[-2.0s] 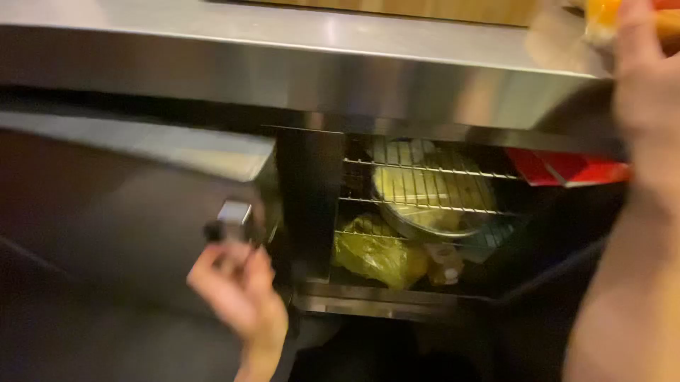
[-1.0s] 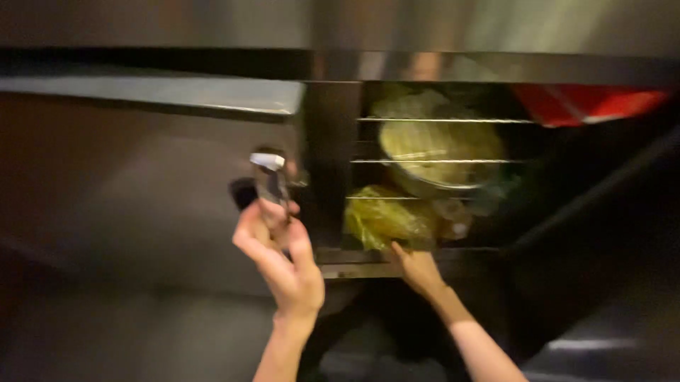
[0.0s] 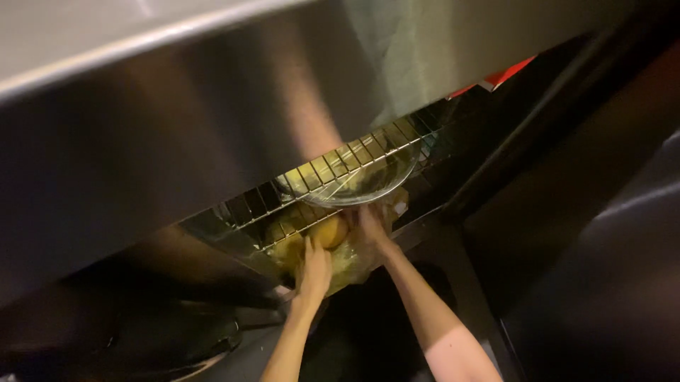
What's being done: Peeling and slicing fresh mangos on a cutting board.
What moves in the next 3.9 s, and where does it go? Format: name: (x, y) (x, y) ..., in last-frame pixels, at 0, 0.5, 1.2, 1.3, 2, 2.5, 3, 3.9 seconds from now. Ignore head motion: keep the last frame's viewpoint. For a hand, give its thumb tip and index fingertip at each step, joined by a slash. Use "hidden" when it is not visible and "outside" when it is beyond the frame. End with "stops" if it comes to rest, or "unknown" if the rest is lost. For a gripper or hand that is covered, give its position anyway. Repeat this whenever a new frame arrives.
yellow plastic bag: (335, 253) (337, 255) (328, 257) (331, 262) (318, 258) (326, 259) (327, 253) (321, 251)
whole yellow mango: (329, 231) (325, 233) (322, 232) (327, 234) (375, 253) (398, 280) (406, 289) (402, 301)
left hand: (333, 252)/(327, 242) (332, 218)/(331, 211) (330, 214)/(326, 212) (326, 216)/(322, 215) (322, 289)/(310, 273) (333, 246)/(321, 235) (333, 228)/(328, 217) (325, 214)/(322, 204)
right hand: (353, 209)/(351, 193) (348, 211)/(347, 192) (340, 209)/(338, 204) (346, 208)/(339, 207) (395, 243)/(373, 239) (424, 273)/(399, 263) (434, 282)/(407, 272) (431, 295)/(396, 286)

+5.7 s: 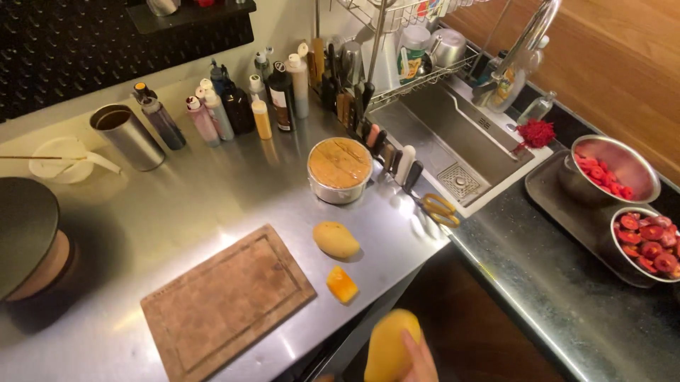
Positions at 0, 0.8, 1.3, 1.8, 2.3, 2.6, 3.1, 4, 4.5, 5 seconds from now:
whole yellow mango: (392, 346) (332, 239) stops
cut mango piece: (341, 284) (220, 219) (219, 236) (186, 245) (135, 279) (133, 294) (116, 306) (171, 328) (180, 325) (180, 342)
large black-handled knife: hidden hidden hidden hidden (265, 267) (248, 272) stops
clear plastic wrap: (341, 284) (220, 219) (219, 236) (186, 245) (135, 279) (128, 292) (116, 314) (178, 317) (184, 342) (193, 369)
left hand: (346, 370)/(337, 350) (237, 230)/(209, 208) (199, 235)/(196, 235) (171, 253)/(174, 249) (98, 292)/(108, 283) (100, 294)/(105, 290) (71, 302)/(83, 301) (148, 327)/(146, 326) (165, 328)/(161, 325) (156, 331)/(157, 328)
right hand: (390, 329)/(398, 307) (297, 173)/(301, 163) (384, 99)/(386, 93) (385, 176)/(385, 167) (302, 313)/(283, 307) (142, 306)/(155, 272) (141, 295)/(132, 300) (206, 312)/(210, 309) (204, 322)/(208, 301) (226, 340)/(233, 333)

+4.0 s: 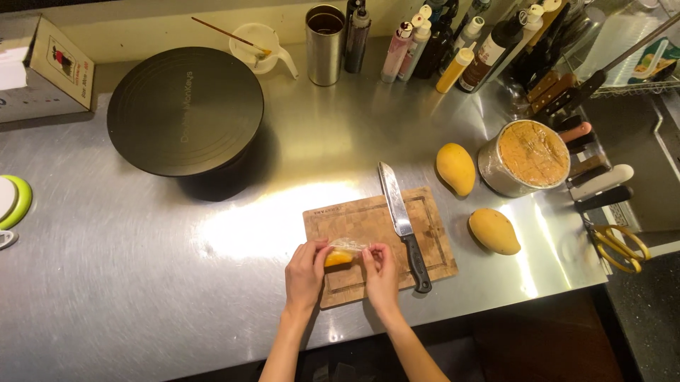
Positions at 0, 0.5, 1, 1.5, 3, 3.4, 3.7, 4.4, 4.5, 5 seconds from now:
cut mango piece: (339, 256) (341, 254) (336, 268) (460, 347) (408, 322) (360, 239) (359, 243) (367, 238) (359, 236) (370, 259)
large black-handled knife: (403, 226) (403, 226) (403, 226) (403, 226) (403, 226) (399, 222) (405, 241) (412, 243) (424, 233) (378, 298)
clear plastic wrap: (346, 248) (342, 270) (344, 297) outside hidden hidden hidden hidden hidden hidden
left hand: (328, 249)/(325, 246) (335, 254)/(329, 248) (318, 250)/(316, 245) (446, 310)/(469, 318) (405, 308)/(405, 300) (378, 247)/(344, 222) (369, 264)/(346, 225) (379, 244)/(356, 222) (374, 236)/(360, 226) (353, 241)/(368, 233)
right hand: (364, 252)/(364, 250) (355, 258)/(360, 240) (372, 283)/(376, 279) (484, 369)/outside (516, 369)/(511, 355) (409, 249)/(423, 241) (415, 271)/(416, 269) (424, 278)/(418, 278) (429, 276)/(422, 270) (426, 314)/(421, 271)

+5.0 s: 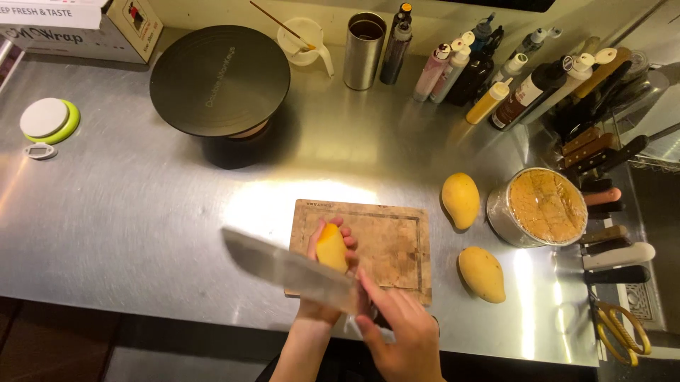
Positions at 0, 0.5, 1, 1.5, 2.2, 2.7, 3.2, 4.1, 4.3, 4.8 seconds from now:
cut mango piece: (331, 248) (336, 266) (336, 278) (354, 273) (335, 256) (339, 244) (351, 259) (362, 269) stops
large black-handled knife: (313, 280) (388, 291) (290, 308) (316, 302) (297, 285) (316, 285) (295, 303) (297, 306) (298, 309) (308, 298)
short mango peel strip: hidden hidden hidden hidden hidden hidden hidden (369, 303) (378, 310) (388, 316)
left hand: (320, 226)/(338, 223) (311, 231)/(349, 233) (325, 252)/(340, 241) (334, 252)/(352, 226) (322, 239)/(339, 240) (309, 231)/(339, 212) (326, 244)/(362, 235) (334, 259)/(371, 247) (337, 263)/(374, 250) (356, 283)/(382, 262)
right hand: (359, 313)/(368, 270) (392, 295)/(384, 265) (363, 347)/(360, 289) (385, 345)/(387, 284) (366, 327)/(368, 270) (373, 327)/(379, 272) (357, 334)/(366, 281) (369, 351)/(380, 291) (378, 354)/(388, 285) (390, 353)/(394, 282)

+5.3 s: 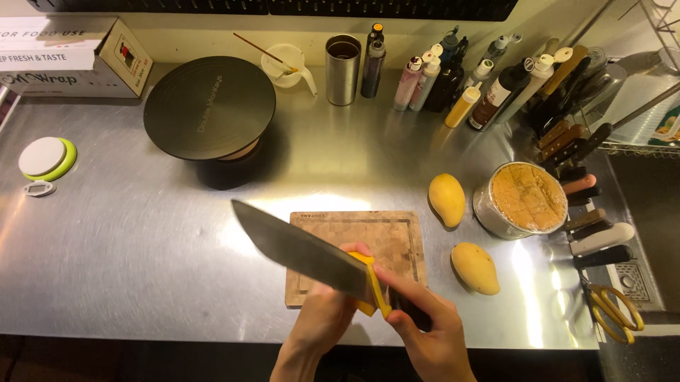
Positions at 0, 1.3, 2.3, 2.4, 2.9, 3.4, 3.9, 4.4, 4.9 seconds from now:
cut mango piece: (361, 281) (312, 268) (318, 280) (320, 281) (344, 259) (344, 263) (344, 268) (341, 277) (334, 327)
large black-handled knife: (322, 262) (272, 285) (272, 294) (272, 295) (298, 275) (299, 286) (295, 283) (291, 290) (297, 294)
short mango peel strip: (378, 292) (382, 260) stops
long curved mango peel strip: hidden hidden hidden hidden (353, 287) (358, 287) (357, 297) (354, 308) (361, 324)
left hand: (352, 267)/(369, 257) (299, 242)/(309, 252) (308, 250)/(314, 264) (311, 251)/(316, 266) (336, 298)/(328, 234) (358, 314)/(330, 237) (358, 309)/(334, 246) (345, 323)/(335, 256) (329, 354)/(346, 274)
right hand: (386, 315)/(383, 272) (327, 327)/(328, 281) (333, 337)/(341, 286) (336, 338)/(345, 290) (361, 330)/(368, 281) (366, 333)/(373, 274) (369, 337)/(371, 280) (372, 339)/(366, 281) (379, 345)/(368, 290)

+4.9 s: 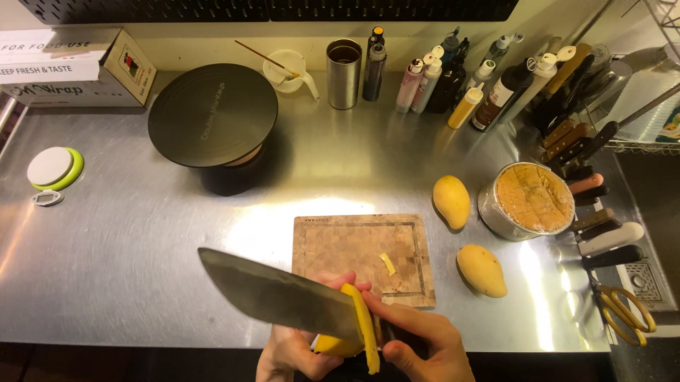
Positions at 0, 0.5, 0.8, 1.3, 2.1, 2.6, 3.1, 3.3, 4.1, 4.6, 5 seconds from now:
cut mango piece: (340, 334) (342, 339) (346, 336) (342, 309) (319, 260) (298, 288) (294, 293) (293, 296) (292, 304) (283, 305) (291, 307)
large black-handled knife: (303, 301) (313, 297) (319, 288) (338, 253) (312, 265) (266, 305) (263, 317) (261, 318) (258, 322) (253, 325) (259, 329)
long curved mango peel strip: (367, 331) (379, 337) (383, 334) (385, 309) (369, 262) stops
left hand: (335, 362)/(351, 280) (329, 368)/(364, 290) (333, 364)/(357, 294) (328, 333)/(353, 264) (299, 255)/(318, 249) (266, 261)/(290, 274) (257, 265)/(283, 280) (255, 269)/(281, 284) (250, 275)/(275, 299) (234, 275)/(264, 301) (248, 271)/(271, 300)
right hand: (386, 352)/(373, 296) (396, 351)/(377, 305) (401, 347)/(383, 303) (395, 312)/(386, 285) (352, 301)/(355, 266) (319, 338)/(317, 294) (315, 350)/(313, 304) (314, 352)/(313, 306) (322, 358)/(322, 306) (321, 362)/(318, 311) (328, 363)/(324, 309)

